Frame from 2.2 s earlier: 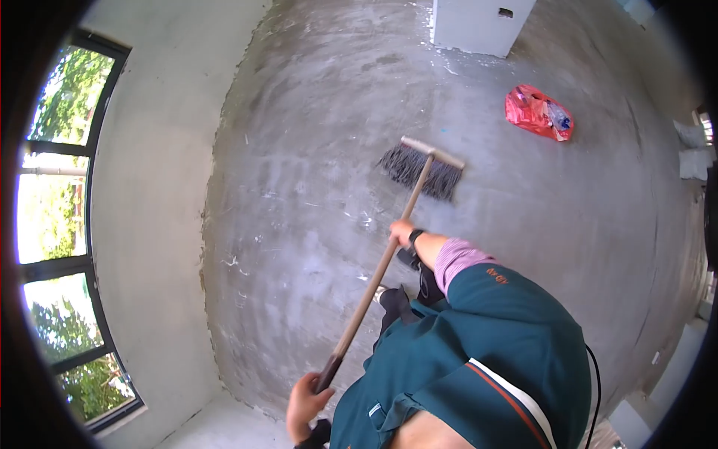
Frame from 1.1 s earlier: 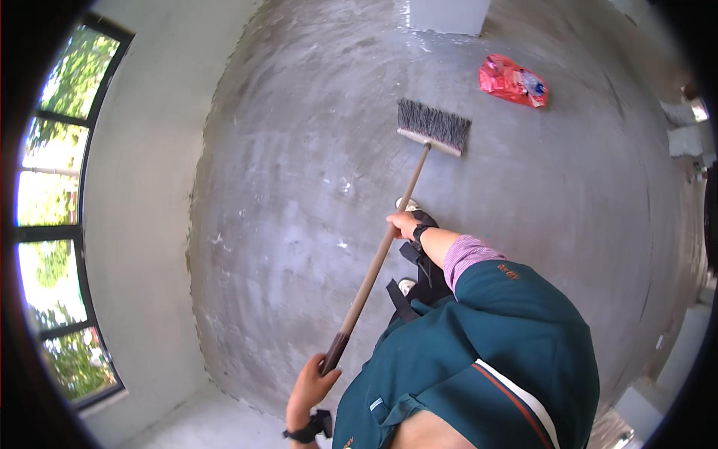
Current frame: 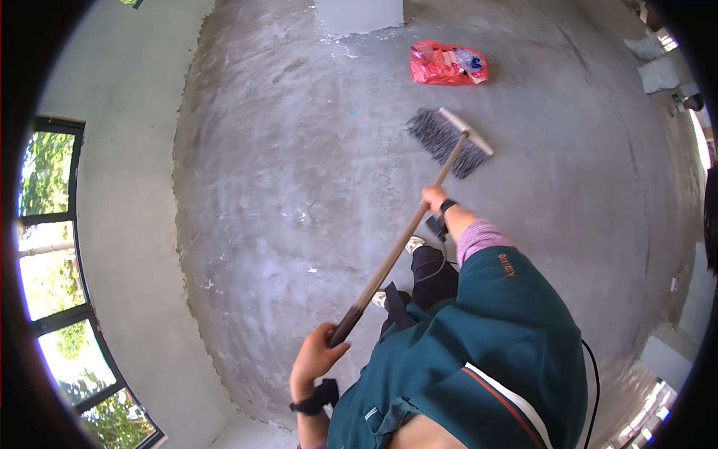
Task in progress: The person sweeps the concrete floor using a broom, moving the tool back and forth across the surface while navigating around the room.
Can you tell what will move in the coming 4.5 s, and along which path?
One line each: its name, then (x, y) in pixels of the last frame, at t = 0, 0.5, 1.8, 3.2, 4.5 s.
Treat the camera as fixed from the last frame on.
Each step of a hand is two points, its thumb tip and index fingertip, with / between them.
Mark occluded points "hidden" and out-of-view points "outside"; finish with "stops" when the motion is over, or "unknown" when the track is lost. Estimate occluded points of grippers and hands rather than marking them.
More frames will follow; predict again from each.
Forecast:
wooden-handled mop with gray strings: (422, 211) (480, 188) (394, 345) (409, 436) (565, 365)
left hand: (346, 346)/(337, 334) (423, 302)/(412, 291) outside outside outside
right hand: (421, 198)/(420, 197) (462, 191)/(462, 191) (372, 339)/(371, 339) (390, 417)/(390, 420) (558, 314)/(558, 315)

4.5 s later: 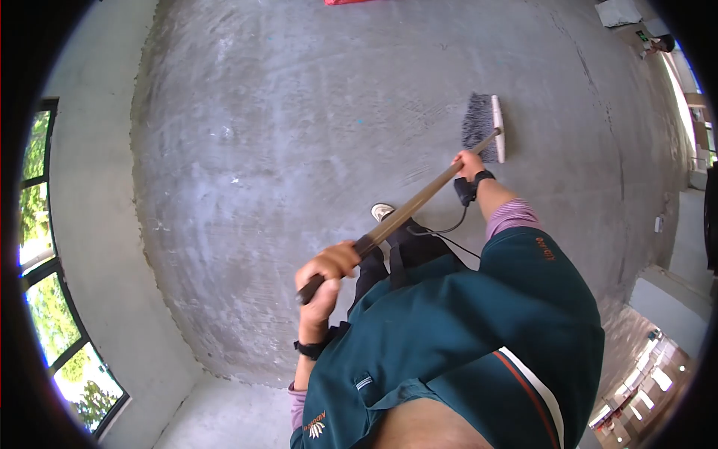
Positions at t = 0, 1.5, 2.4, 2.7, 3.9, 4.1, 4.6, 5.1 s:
wooden-handled mop with gray strings: (448, 174) outside (331, 424) (328, 381) outside outside (99, 326) (97, 241)
right hand: (456, 156)/(456, 157) outside (379, 186)/(384, 193) (381, 188)/(384, 187) (256, 431)/(257, 432) (231, 400)/(233, 401) (187, 221)/(188, 224) (179, 150)/(185, 152)

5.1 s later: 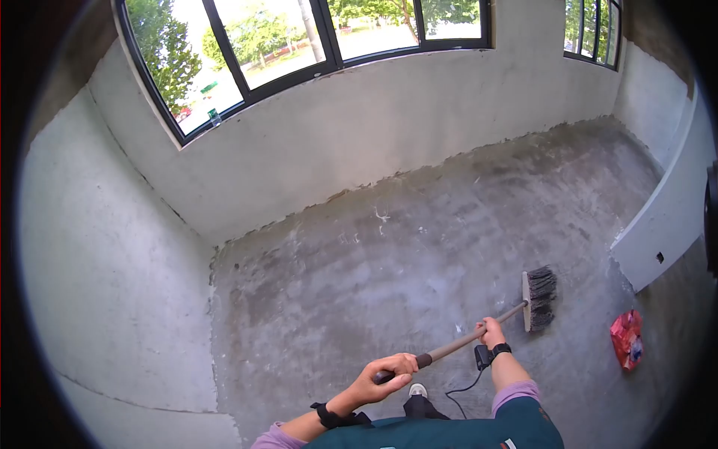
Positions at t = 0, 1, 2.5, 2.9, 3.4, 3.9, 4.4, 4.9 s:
wooden-handled mop with gray strings: (478, 333) (223, 408) outside outside outside outside outside outside
left hand: (407, 378)/(402, 383) outside/(130, 446) outside unknown
right hand: (484, 319)/(482, 322) (265, 391)/(267, 392) outside (283, 442)/(285, 440) outside outside outside outside

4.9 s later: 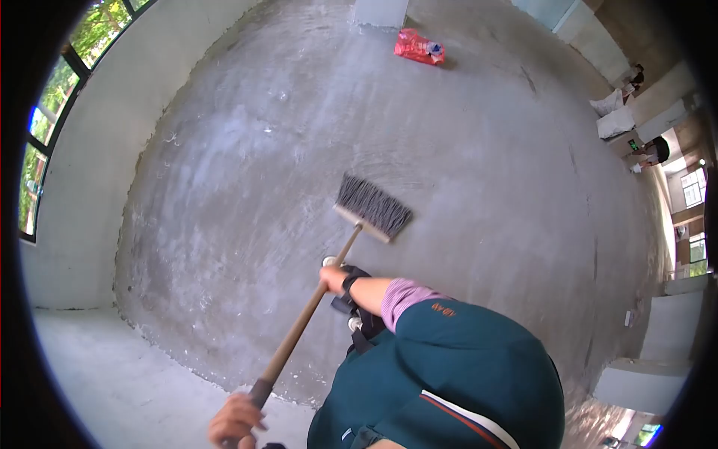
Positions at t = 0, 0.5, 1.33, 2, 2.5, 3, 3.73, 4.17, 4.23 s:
wooden-handled mop with gray strings: (323, 286) (305, 372) (466, 178) (478, 258) (504, 231) (532, 199) (531, 138) (540, 211) (543, 225)
right hand: (322, 274)/(319, 274) (285, 360)/(289, 362) (438, 190)/(439, 191) (447, 243)/(445, 245) unknown

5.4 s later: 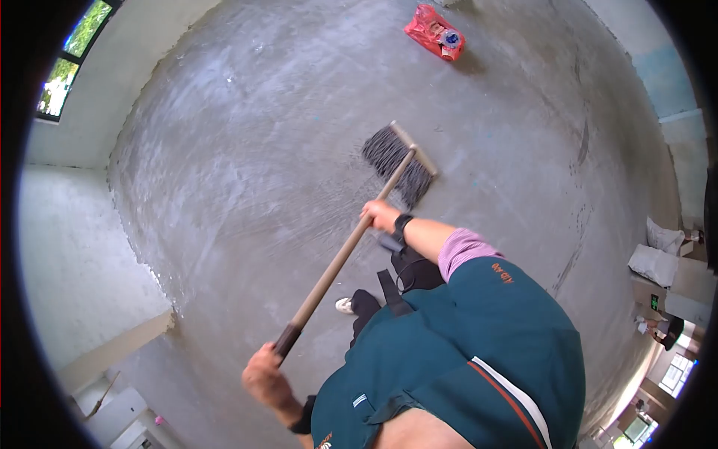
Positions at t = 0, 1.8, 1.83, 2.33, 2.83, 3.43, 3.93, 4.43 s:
wooden-handled mop with gray strings: (363, 226) (397, 289) (405, 276) (519, 120) (540, 120) (513, 250) (522, 240) (581, 136)
left hand: (255, 375)/(271, 377) outside (353, 448)/(348, 446) (520, 229)/(505, 226) (526, 195)/(515, 198) (508, 400)/(498, 397) (534, 400)/(521, 396) (596, 216)/(587, 213)
right hand: (364, 208)/(364, 209) (371, 304)/(368, 304) (375, 294)/(374, 293) (494, 133)/(492, 135) (518, 151)/(518, 153) (474, 261)/(473, 262) (488, 263)/(486, 263) (557, 145)/(557, 146)

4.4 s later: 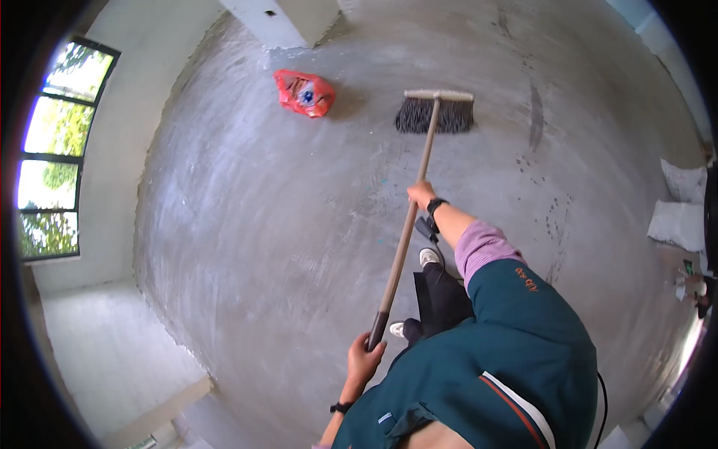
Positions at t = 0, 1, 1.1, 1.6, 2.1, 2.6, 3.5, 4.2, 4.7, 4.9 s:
wooden-handled mop with gray strings: (420, 183) (393, 332) (386, 351) (370, 402) (489, 227) (542, 202) (440, 424) (570, 249) (612, 213) (604, 250)
left hand: (384, 344)/(375, 337) outside outside outside (457, 393)/(443, 380) (528, 310)/(516, 301) outside (551, 396)/(540, 390) (604, 287)/(594, 283) (578, 348)/(569, 340)
right hand: (412, 197)/(411, 199) (381, 321)/(383, 323) (376, 336)/(378, 337) (360, 390)/(360, 393) (466, 236)/(466, 237) (514, 209)/(513, 212) (415, 415)/(414, 416) (540, 260)/(538, 259) (587, 222)/(585, 223) (570, 277)/(568, 280)

